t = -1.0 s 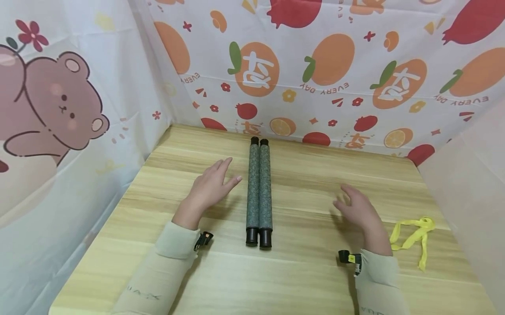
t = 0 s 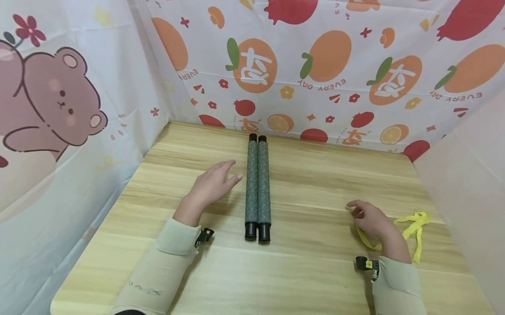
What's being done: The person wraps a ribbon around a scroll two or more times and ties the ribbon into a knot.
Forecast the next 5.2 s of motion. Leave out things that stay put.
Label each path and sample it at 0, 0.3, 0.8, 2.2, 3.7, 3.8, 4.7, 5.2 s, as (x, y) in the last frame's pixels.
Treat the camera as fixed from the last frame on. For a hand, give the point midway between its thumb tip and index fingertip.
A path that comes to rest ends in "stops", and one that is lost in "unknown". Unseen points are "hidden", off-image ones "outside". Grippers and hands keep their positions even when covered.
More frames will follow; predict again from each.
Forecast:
yellow ribbon: (410, 228) (409, 229) (383, 224) (280, 206) (269, 235) (269, 241) (272, 242) (276, 242)
left hand: (225, 168) (230, 170) (254, 185) (219, 191) (170, 227) (168, 233) (173, 231) (170, 220)
right hand: (338, 215) (338, 220) (293, 207) (296, 216) (352, 247) (350, 251) (362, 248) (368, 235)

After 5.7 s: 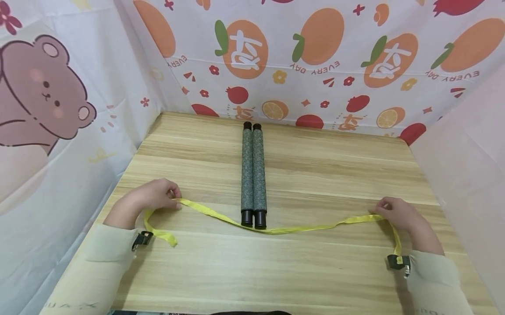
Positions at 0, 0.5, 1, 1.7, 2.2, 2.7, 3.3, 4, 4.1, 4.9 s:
green patterned scroll with black ends: (253, 173) (253, 173) (253, 173) (253, 173) (253, 170) (259, 166) (260, 175) (264, 194) (267, 195) (276, 180)
yellow ribbon: (275, 231) (276, 232) (277, 233) (274, 233) (274, 233) (278, 232) (290, 223) (321, 221) (321, 221) (326, 218)
left hand: (165, 206) (167, 202) (190, 209) (212, 219) (211, 217) (214, 211) (221, 195) (221, 187) stops
right hand: (361, 211) (325, 214) (258, 180) (229, 159) (234, 158) (243, 150) (246, 162) (250, 183) (252, 184) (262, 170)

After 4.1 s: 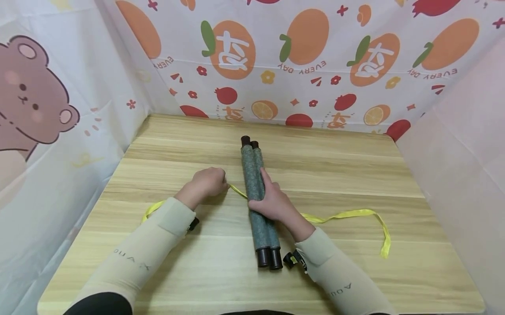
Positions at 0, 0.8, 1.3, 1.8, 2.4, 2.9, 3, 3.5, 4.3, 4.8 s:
green patterned scroll with black ends: (257, 194) (267, 180) (267, 195) stops
yellow ribbon: (312, 219) (316, 215) (306, 208) (305, 207) (281, 193) (284, 195) (284, 197) (285, 195) stops
left hand: (212, 188) (212, 191) (212, 191) (211, 191) (208, 192) (198, 193) (196, 196) (197, 193) (208, 189) (201, 197)
right hand: (243, 184) (253, 170) (250, 182) (245, 185) (260, 183) (285, 203) (290, 205) (304, 199) (312, 197) (305, 184)

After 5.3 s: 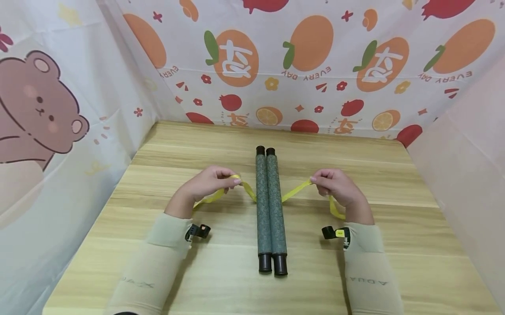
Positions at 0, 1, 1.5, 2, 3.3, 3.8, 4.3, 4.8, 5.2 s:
yellow ribbon: (286, 196) (279, 180) (269, 177) (267, 180) (269, 184) (269, 185) (270, 186) stops
left hand: (225, 184) (253, 173) (257, 179) (261, 187) (254, 182) (258, 179) stops
right hand: (300, 182) (270, 176) (257, 182) (254, 181) (259, 187) (259, 186) (261, 183) (263, 179) (265, 183)

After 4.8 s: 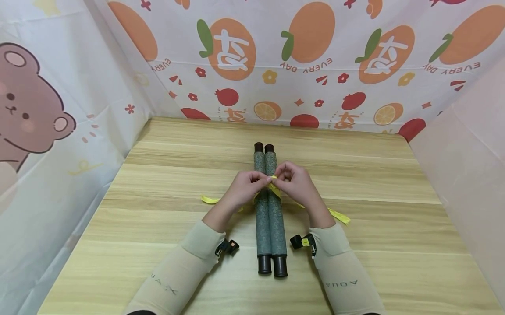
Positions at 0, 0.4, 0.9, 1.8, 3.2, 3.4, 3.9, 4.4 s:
right hand: (261, 178) (264, 182) (261, 184) (259, 181) (267, 182) (269, 182) (276, 179) (297, 191)

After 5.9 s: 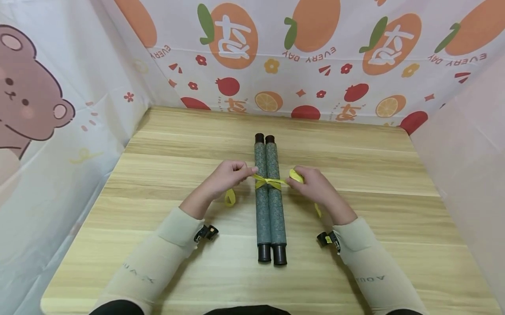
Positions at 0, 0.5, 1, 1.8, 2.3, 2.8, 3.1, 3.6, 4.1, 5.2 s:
left hand: (236, 174) (235, 160) (238, 165) (239, 177) (237, 177) (222, 171) (203, 173) (189, 169) (219, 175) (234, 200)
right hand: (280, 182) (276, 180) (279, 181) (285, 187) (286, 189) (294, 175) (314, 173) (330, 180) (307, 172) (274, 184)

